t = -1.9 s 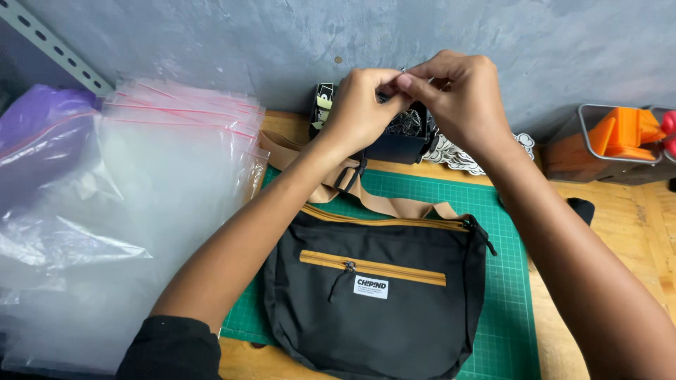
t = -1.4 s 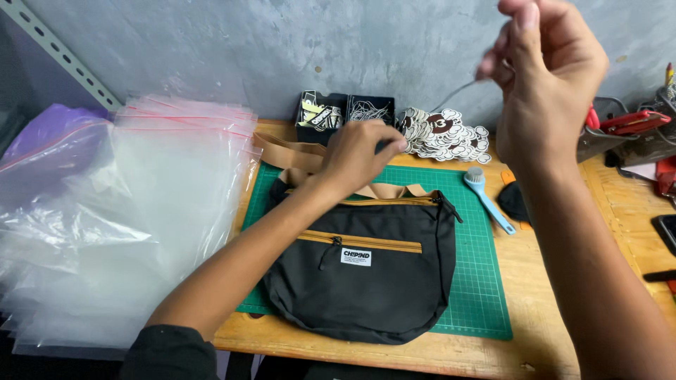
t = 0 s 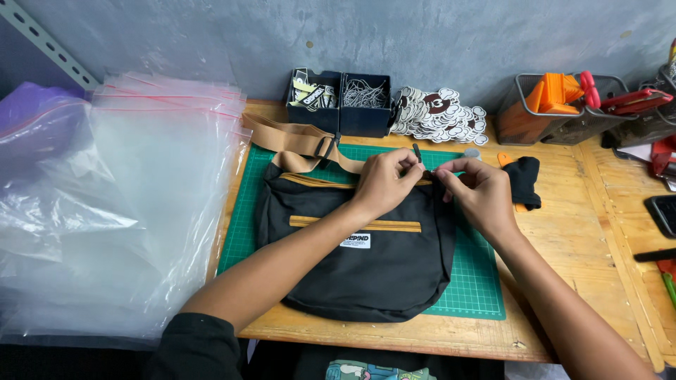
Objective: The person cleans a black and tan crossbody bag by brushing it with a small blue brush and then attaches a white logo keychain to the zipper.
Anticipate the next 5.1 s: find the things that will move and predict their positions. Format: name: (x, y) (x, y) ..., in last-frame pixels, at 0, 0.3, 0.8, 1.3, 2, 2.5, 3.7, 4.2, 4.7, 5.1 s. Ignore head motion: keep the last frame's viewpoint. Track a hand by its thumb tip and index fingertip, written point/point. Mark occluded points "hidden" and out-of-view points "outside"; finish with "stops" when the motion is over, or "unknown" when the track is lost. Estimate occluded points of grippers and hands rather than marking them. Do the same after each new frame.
thin gray tag string: (433, 173) (432, 175) (432, 173) (433, 174) (437, 169) (443, 169) (417, 150) (427, 151) (437, 159) (440, 163)
skull and crossbones logo tag: hidden hidden hidden hidden hidden hidden (404, 106) (462, 121) (461, 183) (451, 184)
left hand: (420, 168)/(419, 169) (423, 170)/(423, 171) (428, 167)/(428, 171) (431, 176)/(430, 168) (427, 160)/(430, 145) (432, 179)/(440, 152) (418, 157)/(420, 151) (421, 157)/(427, 150) (431, 161)/(435, 159) (427, 167)/(435, 162)
right hand: (441, 172)/(440, 168) (436, 175)/(437, 172) (437, 177)/(437, 176) (435, 180)/(436, 175) (447, 174)/(445, 164) (443, 171)/(441, 166) (395, 118)/(399, 114) (475, 112)/(482, 107) (459, 165)/(459, 164) (447, 171)/(452, 167)

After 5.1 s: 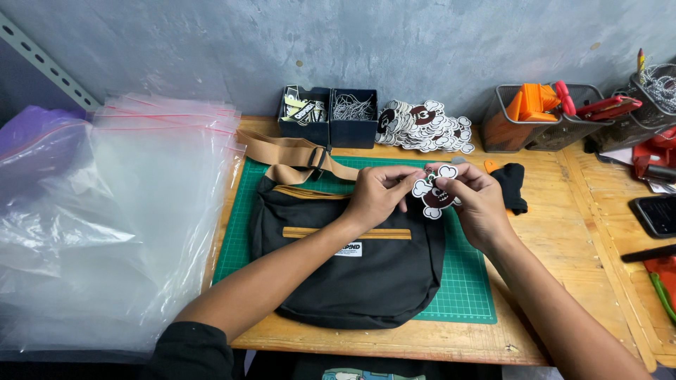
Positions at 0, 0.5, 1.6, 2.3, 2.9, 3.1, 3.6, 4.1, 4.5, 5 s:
thin gray tag string: (427, 172) (427, 172) (428, 178) (428, 177) (429, 178) (431, 177) (429, 176) (418, 176) (413, 178) (412, 175)
skull and crossbones logo tag: (437, 192) (438, 192) (437, 192) (433, 195) (436, 194) (432, 204) (410, 214) stops
right hand: (433, 179)/(438, 176) (437, 181)/(442, 175) (438, 181)/(444, 172) (431, 186)/(433, 174) (430, 186)/(434, 179) (436, 181)/(440, 180) (433, 187)/(438, 186) (429, 189)/(433, 191) (422, 212)/(425, 207) (437, 207)/(432, 202)

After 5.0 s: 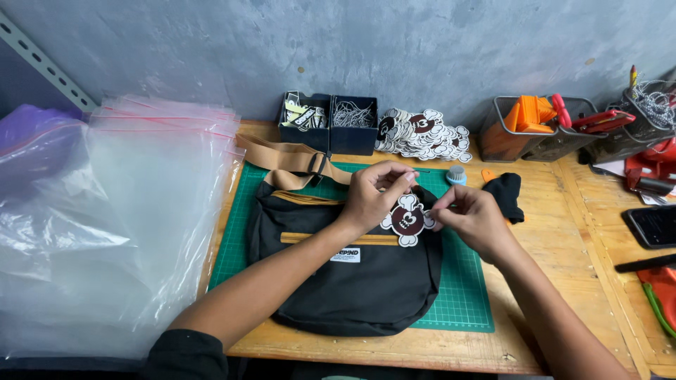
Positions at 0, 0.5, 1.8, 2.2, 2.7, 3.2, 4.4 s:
thin gray tag string: (413, 183) (413, 183) (428, 194) (426, 197) (428, 190) (433, 190) (422, 187)
skull and crossbones logo tag: (408, 220) (438, 190) (428, 215) (415, 225) (412, 225) (408, 223) (410, 215)
left hand: (412, 175)/(414, 174) (429, 205)/(431, 200) (391, 173)/(404, 181) (424, 204)/(425, 193) (430, 196)/(432, 194) (426, 192)/(426, 195) (419, 192)/(420, 187)
right hand: (436, 215)/(432, 209) (456, 188)/(457, 189) (439, 197)/(444, 194) (429, 204)/(432, 199) (432, 191)/(436, 186) (449, 176)/(442, 165) (424, 183)/(430, 164)

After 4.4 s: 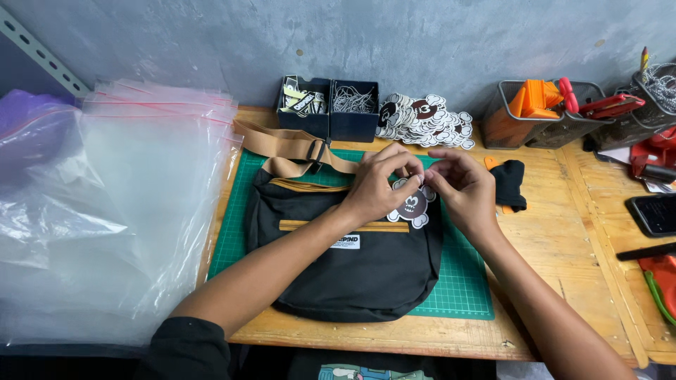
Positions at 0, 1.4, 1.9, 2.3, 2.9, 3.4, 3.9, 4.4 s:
thin gray tag string: (424, 175) (422, 177) (413, 178) (416, 174) (414, 174) (409, 192) (424, 199) (412, 213)
skull and crossbones logo tag: (411, 204) (408, 200) (405, 203) (405, 204) (405, 204) (400, 202) (411, 213) (385, 227)
left hand: (420, 180)/(422, 175) (418, 183)/(421, 182) (413, 176)/(408, 181) (414, 174)/(410, 175) (415, 170)/(413, 166) (393, 172)/(385, 177) (360, 212)/(365, 190) (359, 175)/(360, 174)
right hand: (426, 171)/(432, 151) (429, 176)/(438, 146) (424, 182)/(428, 151) (421, 178)/(422, 167) (415, 186)/(416, 182) (418, 205)/(412, 170) (439, 199)/(437, 167) (424, 188)/(423, 177)

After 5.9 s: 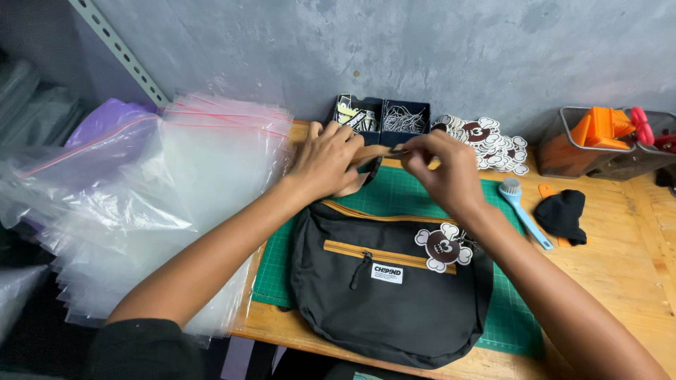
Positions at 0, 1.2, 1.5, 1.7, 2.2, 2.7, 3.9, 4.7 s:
left hand: (353, 170)/(355, 152) (328, 47)/(345, 39) (323, 112)/(336, 114) (332, 154)/(324, 153) (446, 155)/(445, 160) (401, 150)/(393, 158) (425, 145)/(408, 160) (433, 144)/(433, 152)
right hand: (413, 152)/(404, 149) (473, 179)/(486, 181) (461, 164)/(474, 153) (453, 163)/(456, 145) (453, 156)/(455, 151) (438, 174)/(437, 165) (446, 158)/(447, 146) (457, 145)/(451, 139)

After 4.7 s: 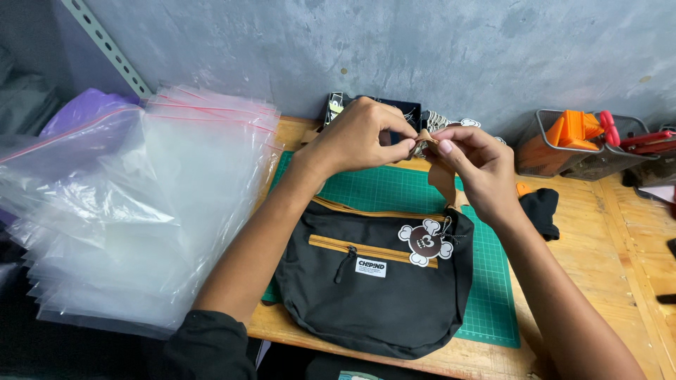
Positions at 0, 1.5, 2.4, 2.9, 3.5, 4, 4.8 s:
black and tan crossbody bag: (371, 271) (372, 273) (371, 286) (372, 288) (355, 290) stops
left hand: (413, 142)/(413, 149) (329, 172)/(304, 176) (316, 178)/(314, 159) (238, 142)/(234, 126) (197, 138)/(184, 129) (261, 116)/(251, 111) (353, 139)/(339, 149)
right hand: (436, 143)/(431, 137) (436, 216)/(439, 200) (453, 218)/(455, 212) (472, 218)/(469, 208) (492, 209)/(475, 199) (423, 210)/(424, 209) (345, 225)/(318, 221)

